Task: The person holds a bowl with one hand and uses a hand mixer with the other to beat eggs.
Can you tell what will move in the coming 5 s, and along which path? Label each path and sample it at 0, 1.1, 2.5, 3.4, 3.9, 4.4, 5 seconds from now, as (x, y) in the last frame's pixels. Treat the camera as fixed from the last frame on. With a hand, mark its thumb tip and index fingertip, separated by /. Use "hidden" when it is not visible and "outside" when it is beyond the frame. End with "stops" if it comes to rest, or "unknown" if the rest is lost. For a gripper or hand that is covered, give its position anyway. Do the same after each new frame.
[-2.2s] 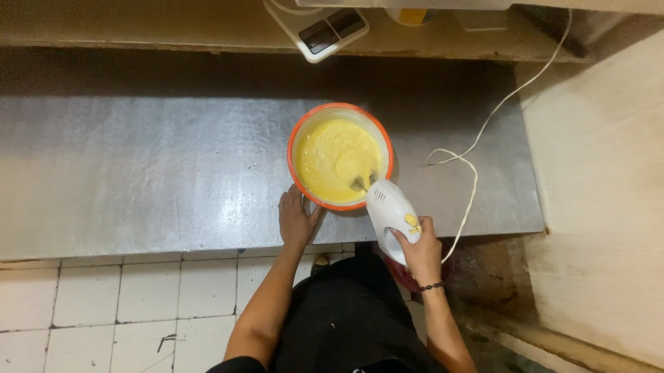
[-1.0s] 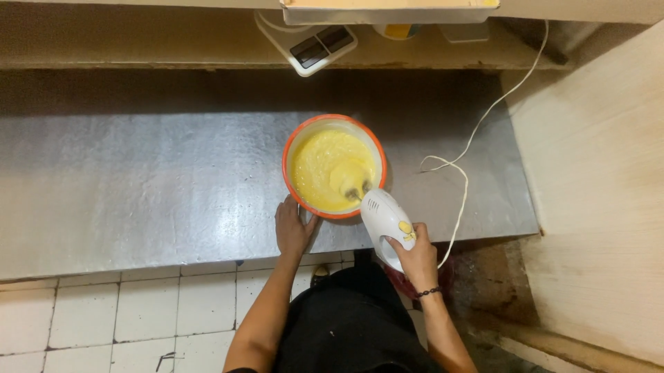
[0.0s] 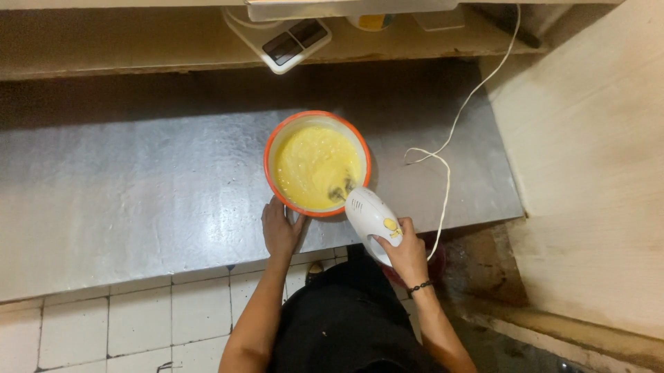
white electric hand mixer: (372, 220) (370, 223) (370, 221) (375, 214) (375, 204) (374, 206) (374, 212)
right hand: (375, 237)/(394, 224) (372, 238)/(393, 226) (379, 236)/(393, 226) (379, 228)/(398, 219) (375, 217)/(397, 208) (374, 218)/(397, 211) (376, 224)/(398, 217)

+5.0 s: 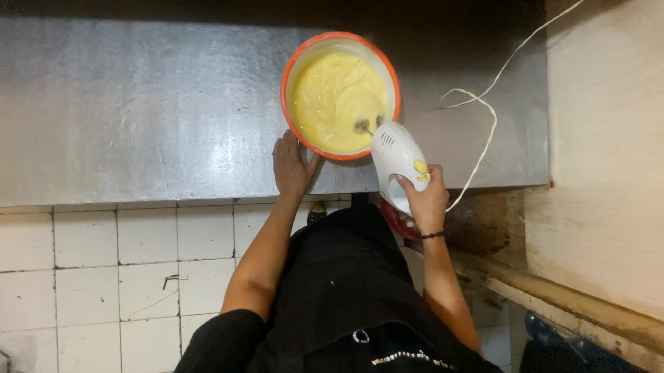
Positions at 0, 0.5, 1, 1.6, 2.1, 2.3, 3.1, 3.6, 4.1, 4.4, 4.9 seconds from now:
white electric hand mixer: (397, 161) (394, 166) (392, 171) (398, 156) (398, 153) (398, 155) (393, 169) (390, 174) (397, 150) (396, 148) (398, 154)
right hand: (398, 175)/(422, 170) (395, 181)/(419, 176) (392, 186)/(417, 180) (396, 169)/(420, 165) (397, 166)/(421, 161) (397, 168)/(422, 164) (394, 183)/(417, 178) (390, 190)/(414, 182) (394, 162)/(420, 157) (395, 159)/(420, 155) (396, 165)/(421, 161)

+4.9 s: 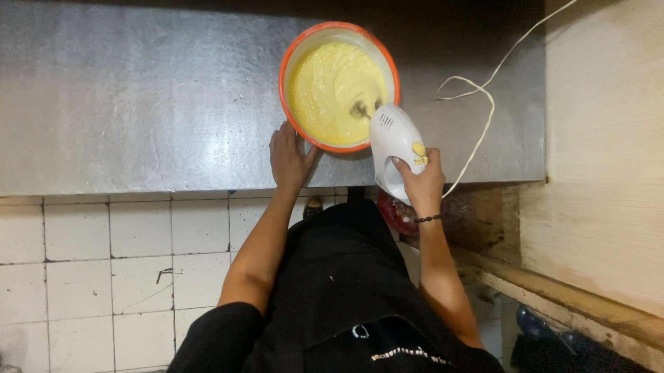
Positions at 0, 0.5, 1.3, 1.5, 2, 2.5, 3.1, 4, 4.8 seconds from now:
white electric hand mixer: (396, 147) (396, 154) (392, 162) (391, 164) (388, 165) (387, 167) (382, 171) (376, 168) (386, 165)
right hand: (394, 158)/(419, 154) (393, 165)/(419, 163) (390, 175)/(415, 172) (390, 177)/(415, 173) (388, 180)/(413, 175) (384, 181)/(410, 174) (381, 185)/(406, 177) (376, 187)/(401, 173) (385, 185)/(411, 171)

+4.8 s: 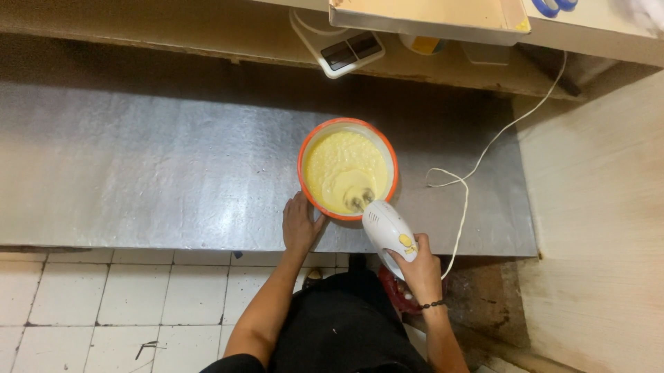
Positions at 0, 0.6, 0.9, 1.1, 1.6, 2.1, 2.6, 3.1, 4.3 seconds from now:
white electric hand mixer: (388, 233) (392, 233) (393, 233) (394, 232) (396, 228) (398, 223) (396, 227) (394, 232) (387, 236)
right hand: (387, 251)/(410, 240) (391, 249)/(414, 241) (391, 248)/(415, 239) (392, 247)/(415, 238) (393, 240)/(417, 234) (395, 235)/(420, 228) (392, 238)/(417, 233) (391, 244)/(415, 238) (385, 251)/(409, 243)

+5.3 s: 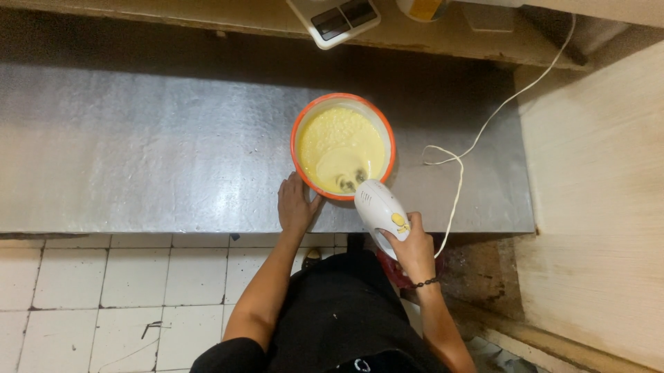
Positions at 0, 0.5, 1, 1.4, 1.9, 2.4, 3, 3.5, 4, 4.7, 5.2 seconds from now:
white electric hand mixer: (381, 213) (390, 211) (394, 199) (393, 202) (389, 211) (383, 215) (375, 212) (386, 214) (393, 199) (393, 196) (393, 202)
right hand: (379, 232)/(404, 220) (387, 226)/(412, 217) (392, 212)/(416, 206) (391, 213)/(416, 208) (387, 224)/(411, 219) (382, 229)/(406, 222) (375, 230)/(398, 218) (385, 228)/(409, 219) (390, 209)/(415, 204) (390, 205)/(414, 201) (390, 212)/(415, 208)

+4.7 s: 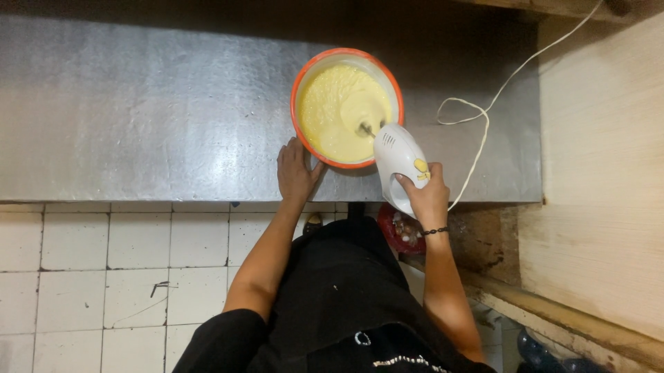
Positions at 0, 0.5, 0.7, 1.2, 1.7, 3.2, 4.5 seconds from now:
white electric hand mixer: (400, 164) (400, 170) (400, 173) (398, 178) (400, 163) (392, 183) (388, 181)
right hand: (396, 174)/(422, 169) (396, 181)/(423, 177) (396, 184)/(421, 181) (396, 190)/(421, 185) (396, 175)/(422, 171) (390, 198)/(416, 191) (391, 200)/(413, 184)

